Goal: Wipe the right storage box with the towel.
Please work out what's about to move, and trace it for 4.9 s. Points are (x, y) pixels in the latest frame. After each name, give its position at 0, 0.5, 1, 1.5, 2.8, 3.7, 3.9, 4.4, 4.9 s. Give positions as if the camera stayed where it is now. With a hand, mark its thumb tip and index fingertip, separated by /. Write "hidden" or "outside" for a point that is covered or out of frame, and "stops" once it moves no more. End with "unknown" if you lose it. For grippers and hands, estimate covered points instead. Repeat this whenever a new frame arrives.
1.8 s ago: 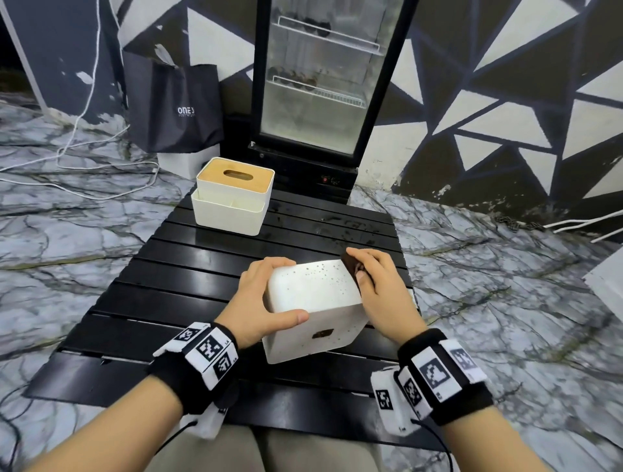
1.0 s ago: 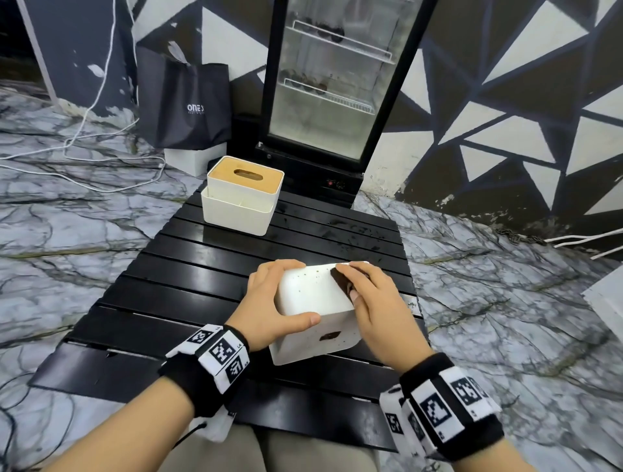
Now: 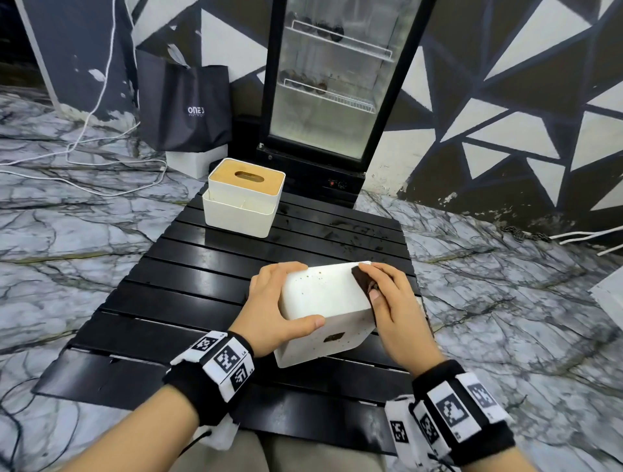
dark brown towel: (362, 279) (365, 277) (319, 284) (340, 264) (329, 302) (341, 276) (352, 264) (344, 286) (337, 275)
left hand: (322, 324)/(312, 272) (320, 322)/(311, 272) (320, 325)/(308, 272) (322, 316)/(326, 287) stops
right hand: (373, 289)/(358, 265) (376, 284)/(361, 259) (337, 303)/(313, 272) (353, 271)/(334, 251) (343, 314)/(319, 289) (355, 285)/(334, 266) (364, 270)/(347, 253) (353, 298)/(338, 271) (346, 283)/(333, 260)

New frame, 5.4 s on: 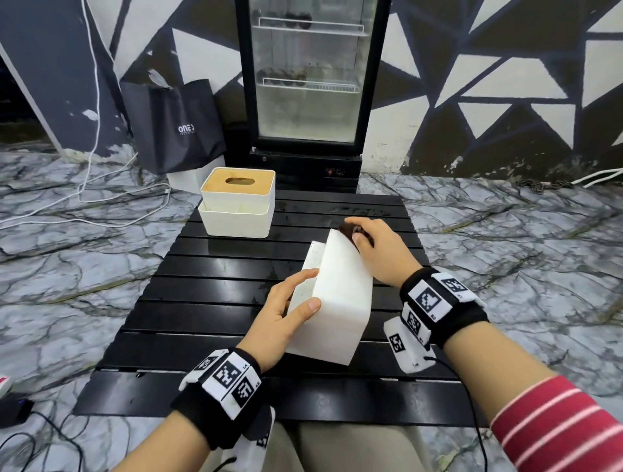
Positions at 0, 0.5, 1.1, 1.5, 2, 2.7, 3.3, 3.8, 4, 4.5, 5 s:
white storage box with wooden lid: (333, 297) (339, 299) (320, 289) (301, 281) (293, 281) (302, 280) stops
dark brown towel: (350, 232) (400, 277) (358, 277) (315, 269) (305, 271) (307, 248) (316, 237) (325, 247) (329, 258) (322, 272) (303, 274)
left hand: (319, 300)/(318, 271) (355, 294)/(339, 247) (339, 276)/(300, 230) (305, 263)/(274, 227) (290, 263)/(263, 230) (305, 268)/(293, 236) (305, 269)/(285, 230) (301, 268)/(288, 233) (298, 266)/(287, 239) (296, 265)/(283, 240) (302, 268)/(289, 243)
right hand: (358, 233)/(345, 218) (399, 251)/(387, 239) (365, 258)/(355, 241) (318, 272)/(322, 240) (310, 280)/(310, 245) (312, 259)/(311, 224) (320, 248)/(320, 220) (329, 252)/(328, 225) (332, 269)/(331, 242) (326, 280)/(323, 252) (308, 279)/(305, 246)

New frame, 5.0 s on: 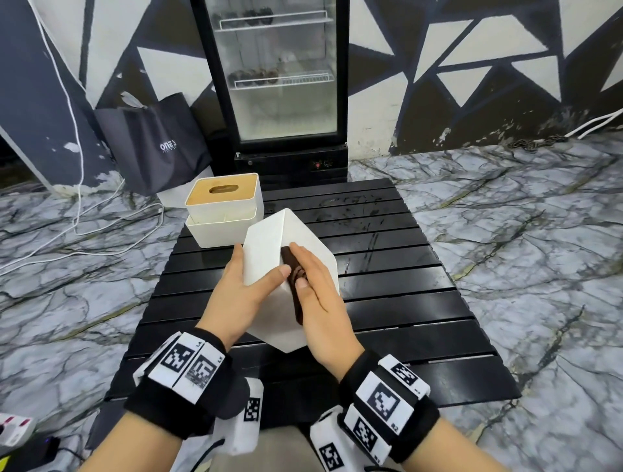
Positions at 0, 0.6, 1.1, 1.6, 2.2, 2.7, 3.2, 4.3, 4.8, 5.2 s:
white storage box with wooden lid: (288, 280) (290, 280) (292, 280) (290, 280) (290, 281) (319, 295) (314, 293) (311, 305) (294, 312) (299, 309)
dark brown towel: (293, 273) (297, 239) (327, 263) (296, 256) (322, 253) (380, 262) (296, 275) (358, 246) (369, 280) (354, 275)
left hand: (288, 268)/(275, 244) (297, 270)/(281, 243) (291, 266)/(275, 241) (295, 268)/(279, 239) (298, 268)/(278, 239) (339, 302)/(299, 232) (331, 314)/(314, 269) (279, 333)/(265, 239) (261, 315)/(238, 244) (301, 287)/(239, 249)
right hand: (299, 277)/(290, 245) (304, 244)/(297, 215) (332, 267)/(328, 242) (302, 261)/(293, 231) (328, 256)/(325, 234) (383, 247)/(378, 219) (308, 281)/(281, 267) (357, 227)/(333, 224) (371, 268)/(345, 267) (358, 275)/(338, 263)

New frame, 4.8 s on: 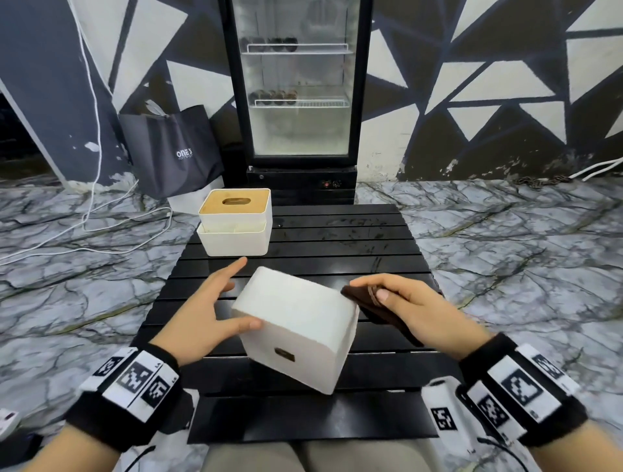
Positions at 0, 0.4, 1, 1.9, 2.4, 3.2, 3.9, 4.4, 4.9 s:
white storage box with wooden lid: (297, 328) (302, 326) (301, 312) (297, 307) (298, 307) (298, 312) stops
dark brown towel: (372, 303) (359, 297) (340, 284) (327, 280) (329, 279) (340, 313) (326, 330) stops
left hand: (265, 327)/(250, 257) (307, 304)/(249, 262) (326, 309)/(291, 269) (316, 309)/(289, 257) (316, 308)/(294, 260) (323, 303)/(295, 266) (308, 303)/(296, 277) (314, 301)/(298, 274) (312, 300)/(289, 269)
right hand: (374, 292)/(349, 288) (361, 297)/(343, 284) (337, 287)/(336, 268) (325, 285)/(317, 264) (326, 282)/(318, 262) (338, 317)/(327, 296) (313, 331)/(307, 302) stops

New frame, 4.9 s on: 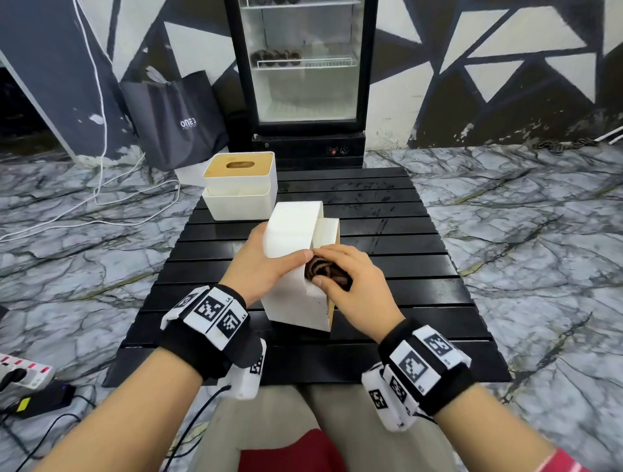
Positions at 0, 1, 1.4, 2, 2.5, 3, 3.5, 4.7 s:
white storage box with wooden lid: (299, 267) (302, 264) (298, 263) (305, 261) (293, 258) (284, 267) (286, 302) (301, 286)
dark brown towel: (326, 272) (376, 294) (367, 317) (367, 317) (367, 317) (367, 317) hidden (380, 316)
left hand: (314, 252)/(291, 223) (310, 244)/(280, 219) (276, 217)/(268, 201) (254, 226)/(275, 201) (262, 224)/(248, 224) (257, 286)/(240, 222) (247, 333)/(237, 267) (283, 257)/(262, 233)
right hand: (316, 281)/(312, 251) (373, 306)/(365, 282) (361, 290)/(350, 269) (326, 273)/(311, 253) (326, 249)/(332, 221) (319, 288)/(336, 221) (328, 325)/(335, 267) (385, 331)/(361, 302)

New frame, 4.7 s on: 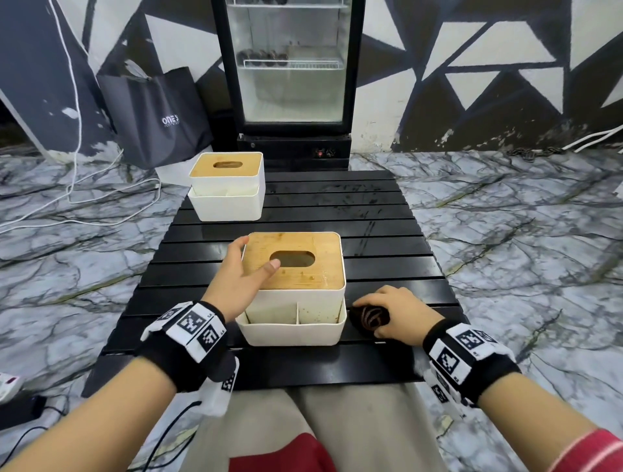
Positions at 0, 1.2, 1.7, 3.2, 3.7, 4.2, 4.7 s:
dark brown towel: (370, 317) (327, 251) (324, 235) (310, 294) (310, 243) (311, 281) (310, 238)
left hand: (275, 259)/(253, 234) (277, 257)/(245, 233) (278, 259)/(249, 232) (294, 264)/(261, 232) (293, 261)/(267, 228) (292, 261)/(265, 230) (299, 264)/(269, 230)
right hand: (375, 332)/(351, 303) (329, 266)/(320, 240) (329, 247)/(316, 225) (319, 304)/(300, 285) (322, 249)/(305, 237) (324, 289)/(302, 278) (322, 241)/(304, 231)

